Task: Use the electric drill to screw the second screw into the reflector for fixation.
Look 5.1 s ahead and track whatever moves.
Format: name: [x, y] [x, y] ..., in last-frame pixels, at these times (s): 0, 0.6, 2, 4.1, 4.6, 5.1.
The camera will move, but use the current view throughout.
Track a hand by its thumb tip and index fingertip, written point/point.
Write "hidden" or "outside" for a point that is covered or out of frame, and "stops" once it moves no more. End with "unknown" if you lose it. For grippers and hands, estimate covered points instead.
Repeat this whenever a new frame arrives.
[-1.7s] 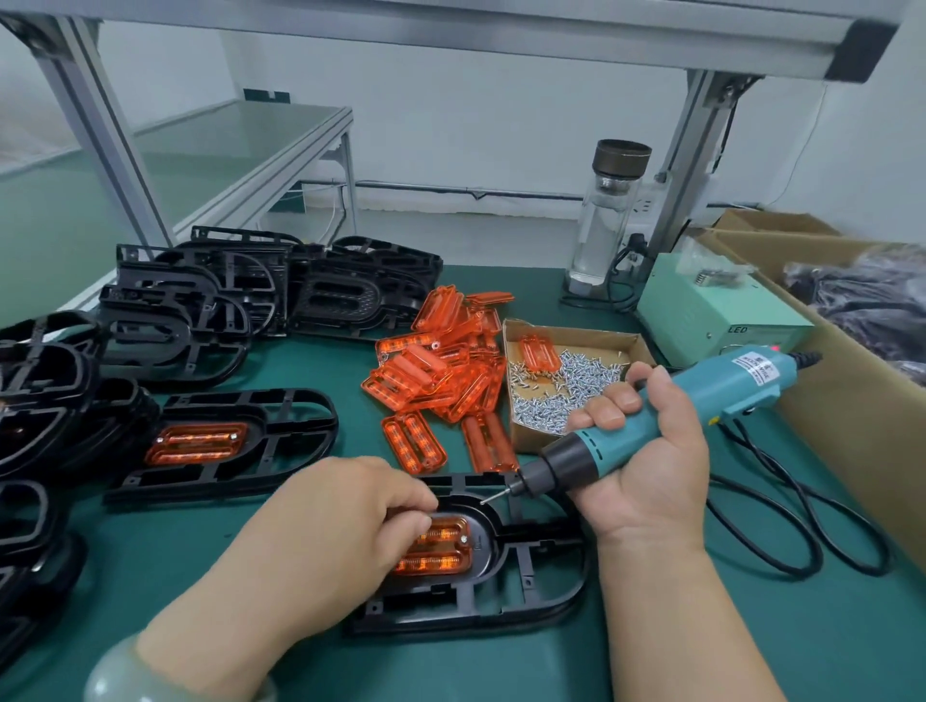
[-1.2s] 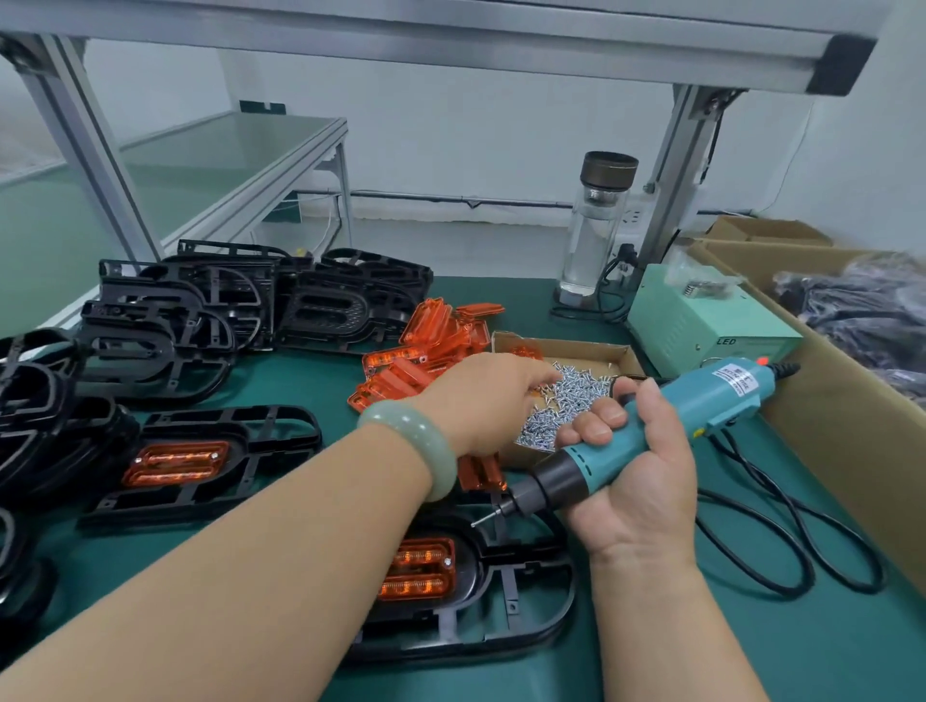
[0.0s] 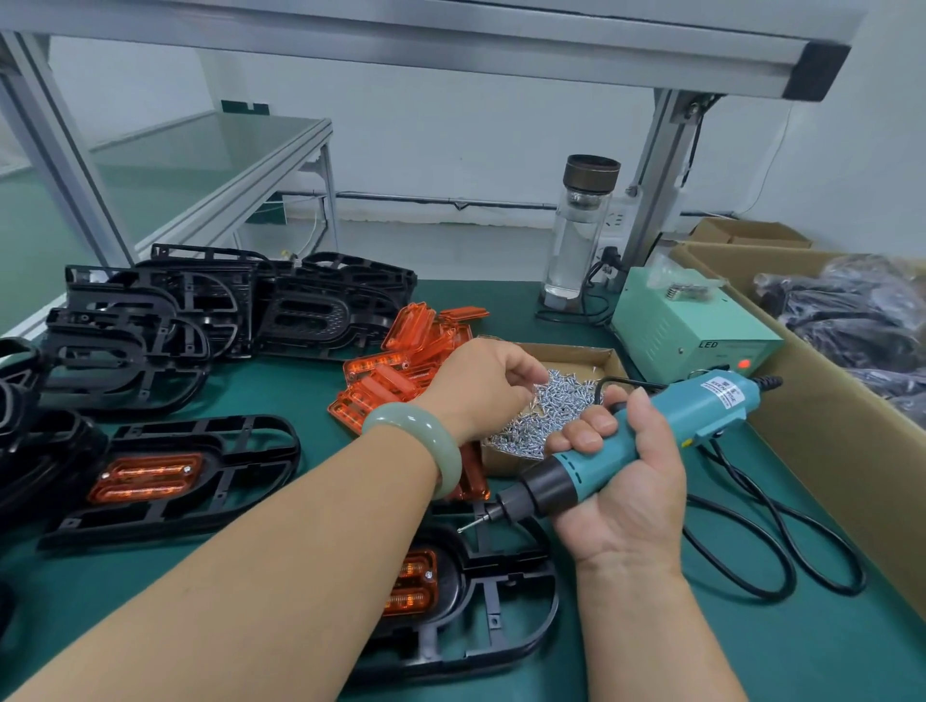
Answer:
teal electric screwdriver: [629, 443] [625, 444] [602, 453] [607, 454] [618, 450] [605, 444]
small silver screw: hidden hidden [377, 503] [396, 510] [420, 496] [408, 511]
left hand: [524, 390]/[550, 379] [543, 370]/[552, 372] [372, 508]/[401, 508] [393, 513]/[402, 493] [358, 525]/[365, 512] [354, 608]/[373, 544]

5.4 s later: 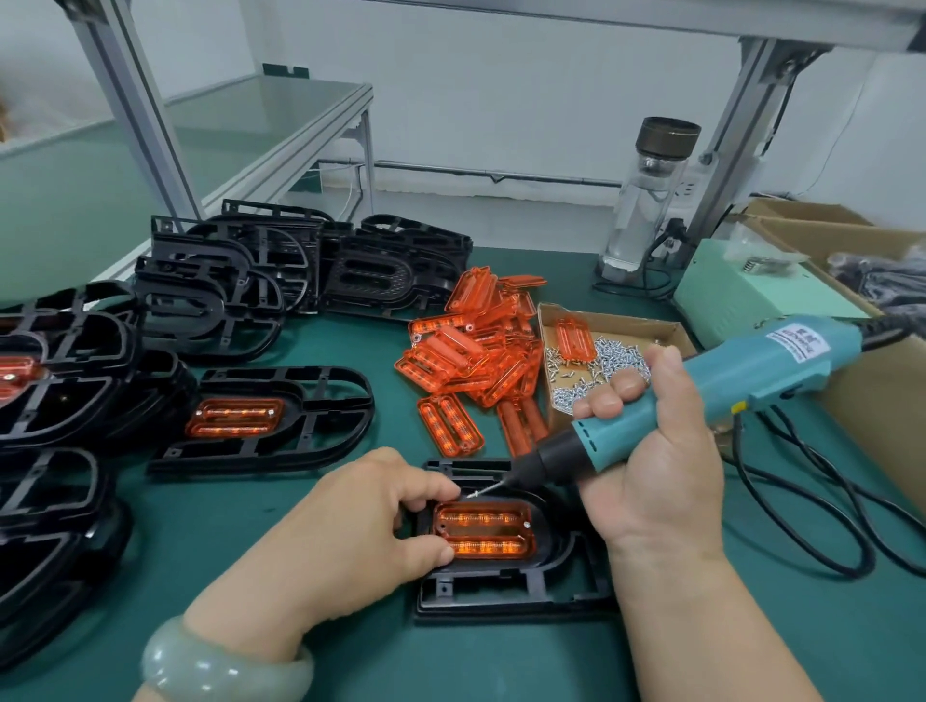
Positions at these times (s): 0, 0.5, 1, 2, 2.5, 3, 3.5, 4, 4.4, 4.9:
teal electric screwdriver: [680, 401] [656, 381] [622, 363] [554, 323] [489, 304] [516, 312] [524, 313] [591, 315] [633, 375] [703, 403]
small silver screw: [472, 495] [460, 513] [449, 517] [444, 523] stops
left hand: [459, 547]/[471, 488] [470, 553]/[472, 499] [468, 551]/[472, 495] [468, 549]/[468, 500] [471, 546]/[454, 511] [481, 544]/[460, 520] [479, 548]/[442, 525] [480, 549]/[472, 508] [480, 552]/[473, 506] [483, 547]/[477, 496]
right hand: [655, 345]/[651, 366] [593, 340]/[601, 351] [547, 336]/[558, 341] [461, 346]/[468, 324] [397, 365]/[401, 333] [425, 369]/[438, 366] [427, 365]/[432, 335] [516, 316]/[514, 304] [651, 317]/[607, 328] [759, 347]/[699, 353]

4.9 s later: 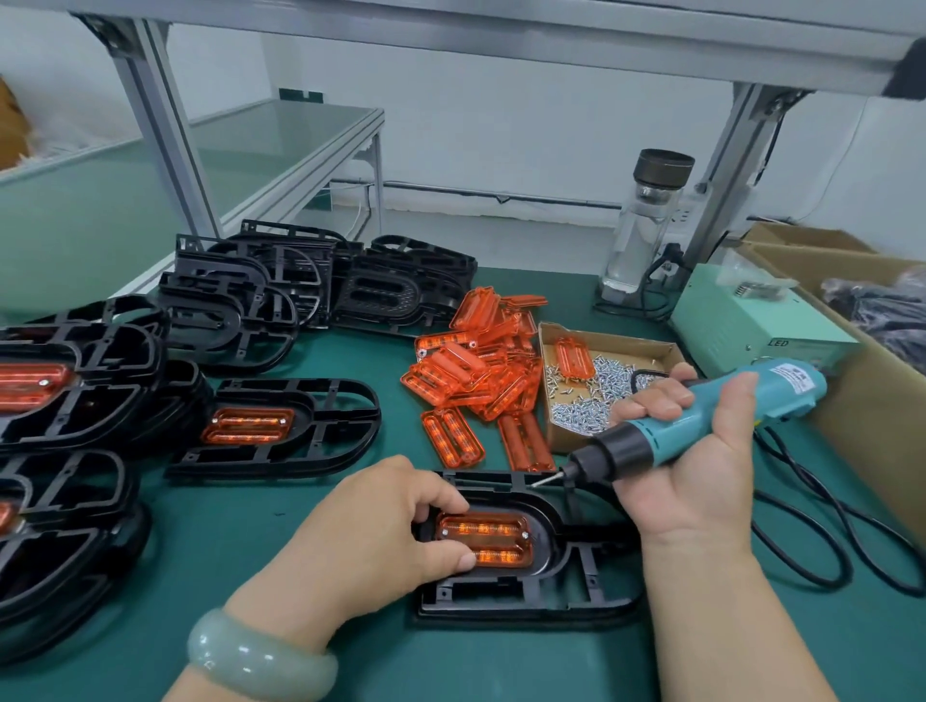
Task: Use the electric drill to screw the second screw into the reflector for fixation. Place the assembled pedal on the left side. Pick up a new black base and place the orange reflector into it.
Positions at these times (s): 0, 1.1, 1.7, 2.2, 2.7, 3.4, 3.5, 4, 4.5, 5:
teal electric screwdriver: [692, 420] [702, 428] [696, 431] [690, 434] [683, 435] [671, 433] [669, 430] [659, 412] [659, 408] [650, 428]
black pedal with orange reflector: [521, 550] [536, 543] [435, 445] [312, 409] [276, 409] [277, 401] stops
black pedal base: [392, 294] [392, 294] [392, 294] [392, 294] [392, 294] [392, 294] [392, 294] [409, 289] [413, 286] [429, 268]
left hand: [482, 555]/[477, 505] [613, 605]/[585, 487] [504, 514]/[520, 389] [381, 442]/[406, 346] [333, 437]/[365, 350] [411, 327]/[416, 303] [420, 303]/[424, 282] [417, 293]/[431, 280] [433, 286]/[440, 282] [431, 219]/[441, 218]
right hand: [743, 368]/[688, 372] [770, 385]/[718, 388] unknown

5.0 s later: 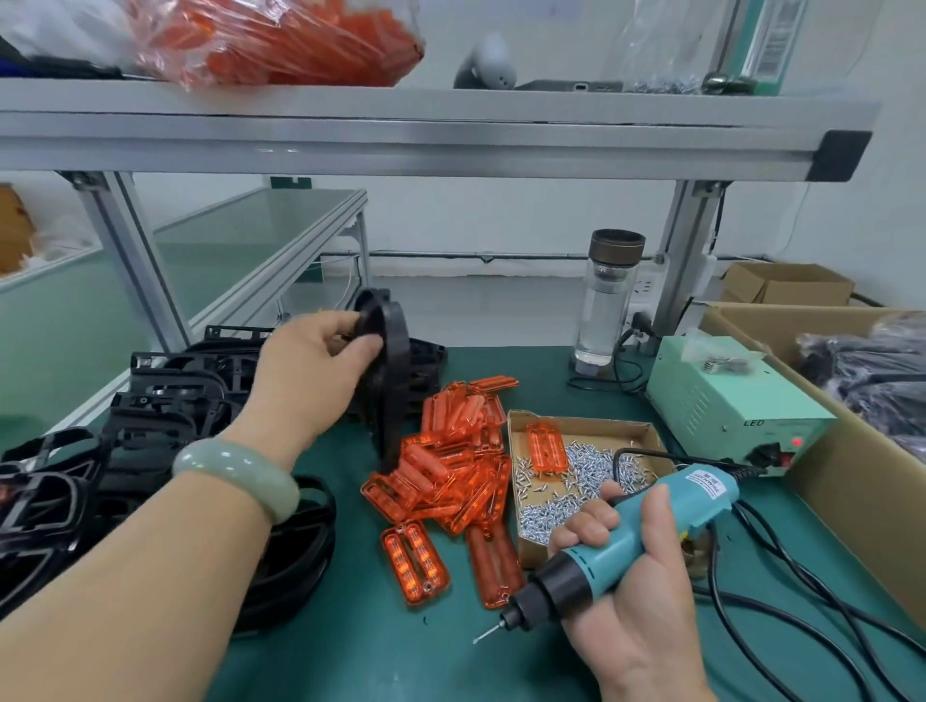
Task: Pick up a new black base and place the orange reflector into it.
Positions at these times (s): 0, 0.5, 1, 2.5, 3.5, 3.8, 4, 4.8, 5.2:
teal electric screwdriver: [622, 546] [625, 551] [649, 552] [661, 538] stops
black pedal base: [382, 376] [400, 467] [403, 509] outside stops
orange reflector: [495, 563] [495, 563] [495, 563] [495, 563] [448, 578] [433, 583] [423, 586] [441, 583] [444, 599]
left hand: [377, 331]/[385, 332] [275, 370]/[404, 392] [389, 425]/[411, 430] [508, 613]/[504, 606] [533, 586]/[492, 552] [490, 524]/[482, 540] [439, 490]/[453, 515] [420, 604]/[424, 539] [410, 639]/[419, 550]
right hand: [658, 481]/[613, 485] [659, 484]/[610, 490] [699, 474]/[637, 476] [695, 475]/[643, 482] [701, 475]/[645, 482] [699, 476]/[644, 483] stops

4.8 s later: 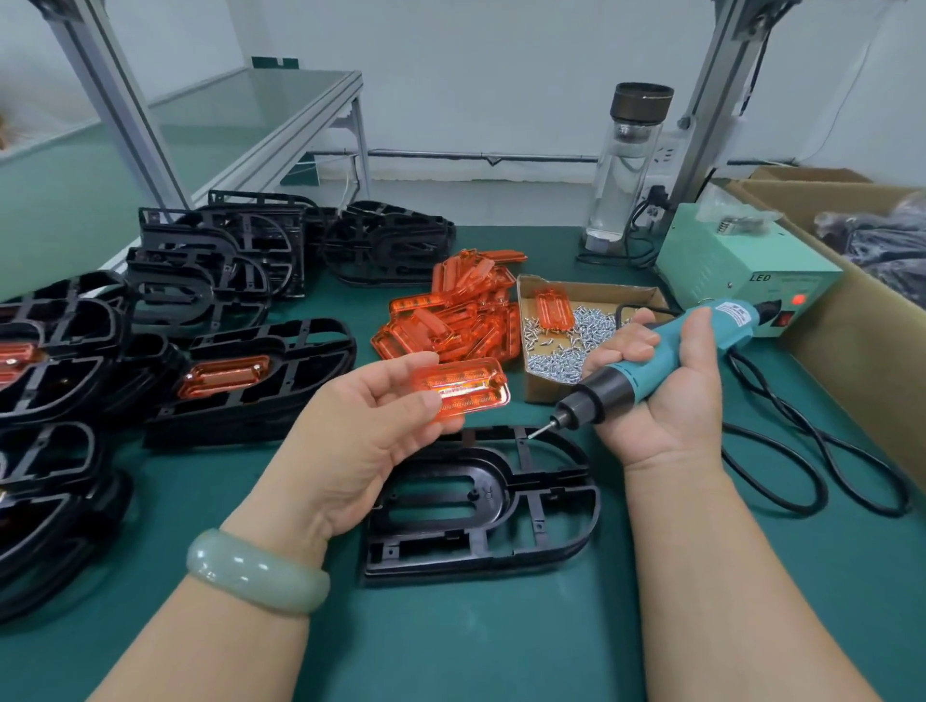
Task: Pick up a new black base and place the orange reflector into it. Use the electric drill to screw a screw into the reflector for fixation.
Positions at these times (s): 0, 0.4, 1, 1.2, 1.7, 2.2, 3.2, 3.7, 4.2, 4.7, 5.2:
black pedal base: [480, 504] [480, 504] [480, 504] [480, 504] [480, 504] [480, 504] [480, 504] [478, 499] [489, 476] stops
orange reflector: [457, 389] [459, 394] [412, 412] [413, 453] [431, 490] [431, 494] [435, 495] [431, 497] [446, 474] [470, 463] [470, 463]
left hand: [440, 400]/[441, 357] [431, 423]/[438, 356] [414, 399]/[413, 385] [415, 422]/[420, 431] [446, 450]/[449, 455] [446, 456]/[435, 445] [435, 494]/[449, 485] [431, 500]/[447, 489] [445, 467]/[462, 453] [512, 357]/[531, 346] [539, 354]/[550, 347]

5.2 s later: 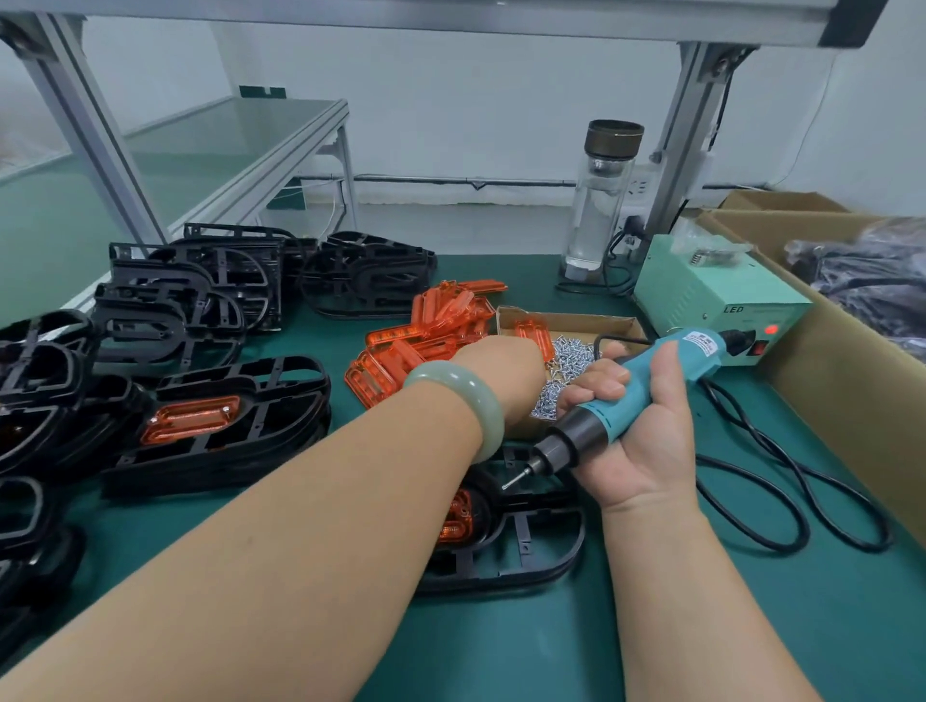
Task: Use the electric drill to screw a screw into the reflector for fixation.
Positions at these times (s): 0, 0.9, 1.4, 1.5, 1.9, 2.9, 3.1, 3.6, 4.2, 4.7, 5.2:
teal electric screwdriver: [625, 398] [626, 399] [627, 399] [627, 399] [625, 398] [638, 408] [641, 406] [640, 402] [637, 400] [650, 402] [640, 404]
small silver screw: hidden hidden hidden hidden [500, 315] hidden hidden [460, 438] [457, 442] [459, 442] [458, 452]
left hand: [519, 388]/[529, 380] [543, 347]/[551, 353] [541, 361]/[549, 345] [542, 355]/[543, 336] [509, 339]/[518, 335] [432, 428]/[448, 433] [439, 435]/[455, 432] [448, 447]/[464, 444] [449, 436]/[458, 465] [453, 450]/[460, 424] [461, 461]/[466, 456]
right hand: [665, 334]/[617, 349] [668, 337]/[618, 347] [670, 336]/[619, 348] [672, 337]/[621, 349] [663, 336]/[620, 348] [675, 342]/[641, 362] [679, 342]/[645, 361] [678, 340]/[640, 360] [668, 340]/[635, 353] [679, 338]/[650, 358] [667, 342]/[637, 357]

